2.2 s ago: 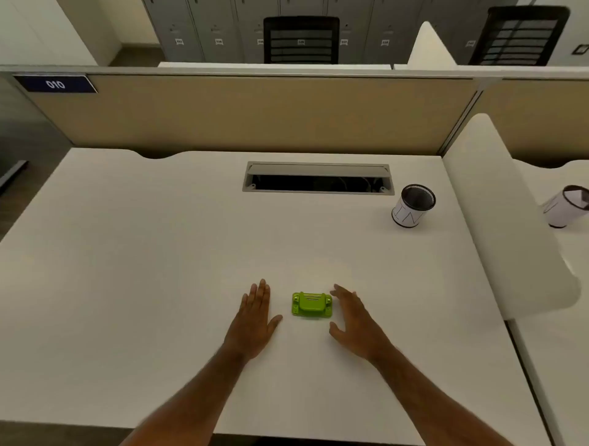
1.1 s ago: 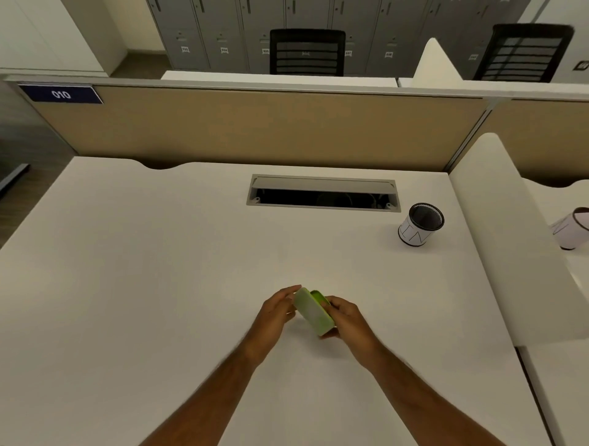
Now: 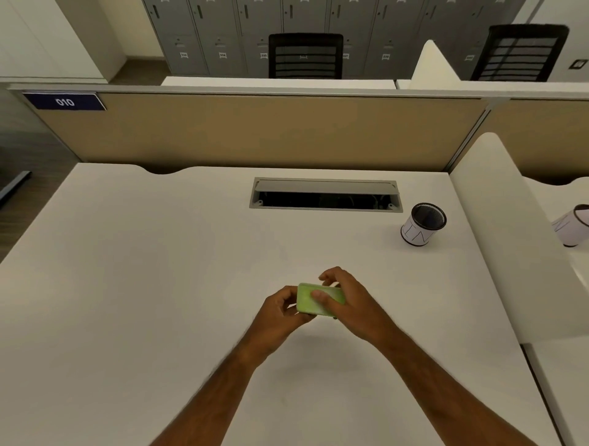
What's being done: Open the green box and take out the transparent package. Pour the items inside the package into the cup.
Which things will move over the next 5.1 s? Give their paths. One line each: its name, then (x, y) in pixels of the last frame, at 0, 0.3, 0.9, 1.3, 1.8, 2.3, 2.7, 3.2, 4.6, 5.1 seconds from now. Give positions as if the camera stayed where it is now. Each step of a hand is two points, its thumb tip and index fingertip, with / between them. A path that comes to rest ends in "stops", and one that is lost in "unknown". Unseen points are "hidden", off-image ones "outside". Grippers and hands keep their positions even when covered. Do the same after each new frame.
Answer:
green hole punch (green box): (319, 300) (312, 295) (310, 296) (310, 296) (313, 295) (322, 296) (316, 295) (312, 293) (326, 299) (348, 307)
transparent plastic cover: (319, 300) (311, 294) (309, 295) (309, 295) (312, 293) (342, 269) (362, 291) (360, 319) (367, 308) (367, 308)
white paper scraps: hidden hidden hidden hidden hidden (321, 294) (315, 293) (312, 291) (338, 308) (338, 307)
left hand: (315, 307)/(311, 290) (308, 300)/(305, 289) (309, 304)/(306, 293) (305, 304)/(307, 295) (310, 300)/(312, 295) (314, 304)/(307, 292) (305, 305)/(301, 290) (301, 304)/(298, 289) (324, 305)/(327, 281) (333, 309)/(347, 295)
right hand: (315, 290)/(319, 282) (293, 303)/(296, 273) (290, 305)/(298, 285) (291, 306)/(300, 284) (300, 299)/(304, 276) (339, 255)/(330, 251) (377, 262)/(346, 266) (358, 307)/(357, 317) (341, 282)/(321, 282) (337, 282)/(315, 279)

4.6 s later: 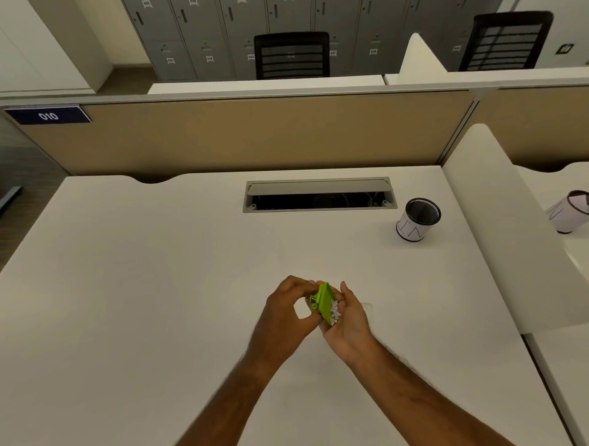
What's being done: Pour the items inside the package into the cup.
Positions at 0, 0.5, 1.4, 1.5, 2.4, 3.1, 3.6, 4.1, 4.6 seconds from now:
green hole punch (green box): (323, 303) (345, 310) (323, 286) (320, 280) (325, 251) (326, 244) stops
white paper scraps: (335, 312) (336, 309) (338, 306) (340, 305) (386, 256) (445, 205) (441, 201) hidden hidden
left hand: (321, 309)/(323, 285) (330, 313)/(343, 297) (317, 292)/(318, 271) (311, 289)/(312, 266) (323, 256)/(319, 247) (319, 250)/(317, 236) stops
right hand: (338, 283)/(318, 286) (334, 285)/(311, 283) (335, 279)/(318, 281) (337, 278)/(321, 282) (387, 234)/(369, 232) (455, 185)/(426, 185) (454, 180)/(423, 185) (451, 172)/(419, 180) unknown

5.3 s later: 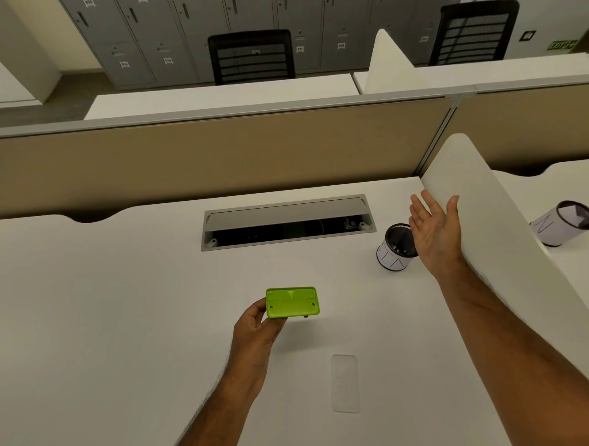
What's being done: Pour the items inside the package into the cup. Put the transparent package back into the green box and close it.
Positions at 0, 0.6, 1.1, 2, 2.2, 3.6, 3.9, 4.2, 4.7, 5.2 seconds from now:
green hole punch (green box): (293, 303) (284, 324) (276, 362) (270, 401) (276, 403) (264, 389) (272, 390) (275, 394) (263, 380) (264, 384)
transparent plastic cover: (345, 383) (345, 383) (345, 383) (315, 365) (284, 376) (260, 398) (267, 399) (272, 402) (258, 386) (260, 387)
left hand: (285, 311)/(282, 294) (278, 336)/(274, 314) (270, 378)/(269, 352) (264, 417)/(262, 388) (269, 419)/(267, 391) (270, 401)/(270, 383) (268, 398)/(266, 379) (268, 402)/(266, 378) (266, 393)/(267, 375) (269, 394)/(259, 365)
right hand: (452, 199)/(420, 196) (429, 228)/(405, 231) (336, 347)/(355, 339) (327, 358)/(326, 366) (299, 365)/(287, 361) (284, 408)/(265, 389) (274, 413)/(264, 381) (271, 414)/(263, 376) (288, 399)/(266, 376) (286, 397)/(268, 378)

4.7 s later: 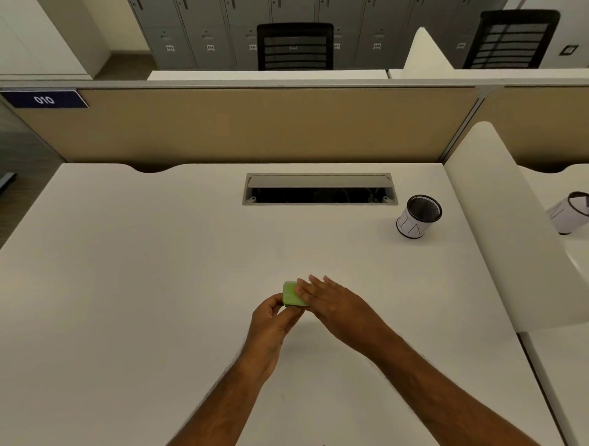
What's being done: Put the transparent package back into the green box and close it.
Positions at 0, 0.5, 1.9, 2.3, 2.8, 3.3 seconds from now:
green hole punch (green box): (296, 294) (297, 297) (309, 317) stops
left hand: (298, 303)/(298, 294) (301, 304)/(294, 283) (304, 320)/(295, 303) (301, 316)/(296, 302) (305, 313)/(294, 309) (304, 312)/(289, 309)
right hand: (315, 311)/(301, 289) (314, 310)/(301, 292) (319, 317)/(314, 307) (319, 313)/(313, 307) (310, 329)/(322, 304) (312, 321)/(323, 306)

